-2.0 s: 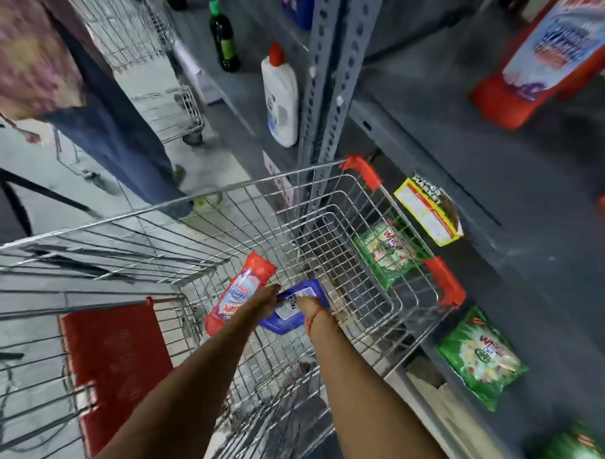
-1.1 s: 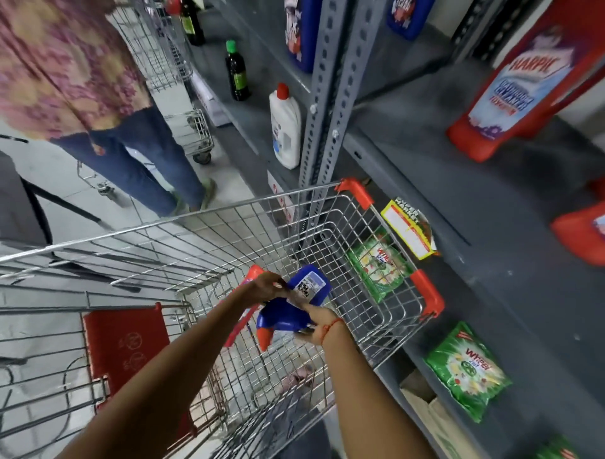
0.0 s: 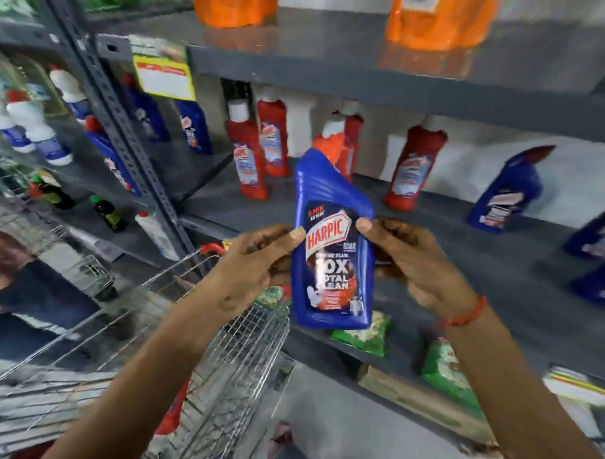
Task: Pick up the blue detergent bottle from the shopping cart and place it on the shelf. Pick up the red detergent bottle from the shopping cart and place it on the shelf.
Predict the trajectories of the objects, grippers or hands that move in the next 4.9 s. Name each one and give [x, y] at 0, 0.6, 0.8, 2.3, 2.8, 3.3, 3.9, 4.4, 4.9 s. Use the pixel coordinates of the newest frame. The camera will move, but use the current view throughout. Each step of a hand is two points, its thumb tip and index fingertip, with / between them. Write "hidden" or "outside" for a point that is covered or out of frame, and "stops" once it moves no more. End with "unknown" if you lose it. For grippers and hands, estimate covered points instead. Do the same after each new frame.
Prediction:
blue Harpic bottle with orange cap: [332, 244] [514, 281] [518, 262] hidden hidden hidden hidden hidden hidden
red Harpic bottle with white cap: [174, 409] [174, 409] [174, 409] [174, 409] [186, 389] [188, 390] [207, 396] [206, 370] [231, 297]
left hand: [303, 238]/[316, 240] [489, 266]/[498, 270] [501, 258]/[505, 250] [224, 294]/[218, 277] [154, 380]/[150, 385] [159, 394]/[159, 401] [184, 395]/[189, 392] [173, 379]/[182, 375] [196, 311]/[201, 311]
right hand: [363, 230]/[348, 233] [549, 276]/[515, 269] [534, 272]/[529, 257] [246, 279]/[251, 260] [177, 376]/[183, 380] [168, 373]/[164, 361] [193, 381]/[191, 369] [181, 369]/[185, 364] [228, 304]/[228, 304]

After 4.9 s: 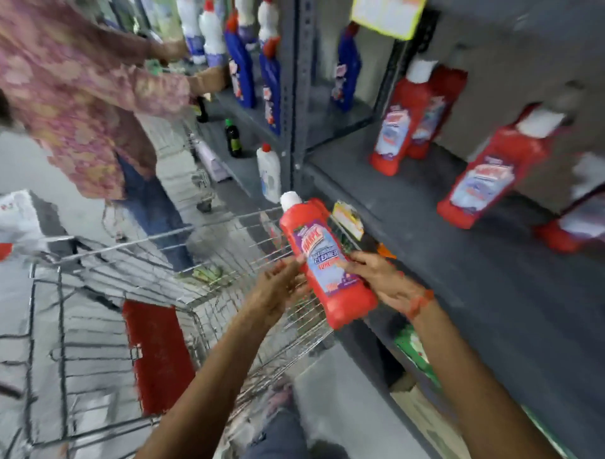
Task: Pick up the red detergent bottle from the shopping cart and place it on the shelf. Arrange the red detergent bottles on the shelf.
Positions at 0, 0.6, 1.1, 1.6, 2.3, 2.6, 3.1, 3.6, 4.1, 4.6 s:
red Harpic bottle with white cap: [324, 260] [574, 281] [597, 263] outside [580, 242] [579, 244] [579, 240] [576, 242] [592, 236] [592, 236]
red Harpic bottle with white cap: [496, 170] [496, 170] [496, 170] [496, 170] [485, 177] [481, 177] [481, 176] [478, 179] [486, 176] [481, 185]
left hand: [305, 262]/[311, 264] [507, 260]/[522, 246] [559, 255]/[564, 243] [571, 234]/[573, 223] [483, 228]/[441, 188] [479, 223]/[451, 193] [480, 225]/[448, 193] [478, 226]/[447, 192] [435, 188]/[385, 159] [398, 169]/[375, 150]
right hand: [335, 269]/[330, 268] [531, 312]/[543, 300] [573, 293]/[581, 273] [582, 261]/[590, 245] [504, 256]/[566, 275] [511, 255]/[572, 275] [512, 250]/[570, 268] [512, 252]/[567, 271] [454, 213]/[517, 214] [433, 198]/[481, 211]

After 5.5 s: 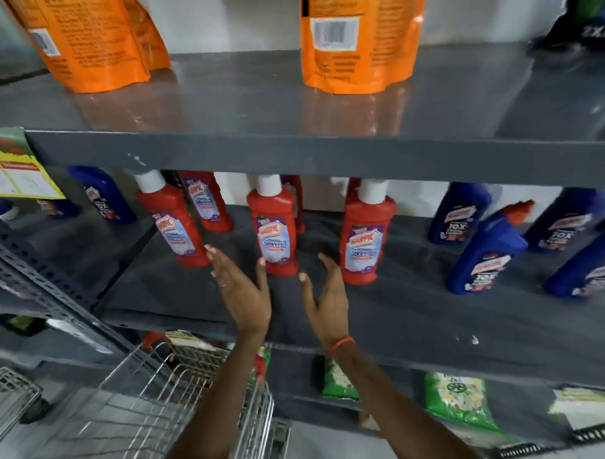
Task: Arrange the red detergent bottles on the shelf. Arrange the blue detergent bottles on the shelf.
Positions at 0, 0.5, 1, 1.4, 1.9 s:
blue Harpic bottle with orange cap: [487, 254] [487, 254] [474, 253] stops
left hand: [260, 259]/[213, 252] [535, 300]/[461, 266] [508, 281]/[443, 269] [505, 280]/[448, 264] [508, 282]/[457, 266]
right hand: [303, 274]/[323, 255] [539, 307]/[580, 288] [551, 291]/outside [552, 287]/[604, 278] [552, 286]/outside

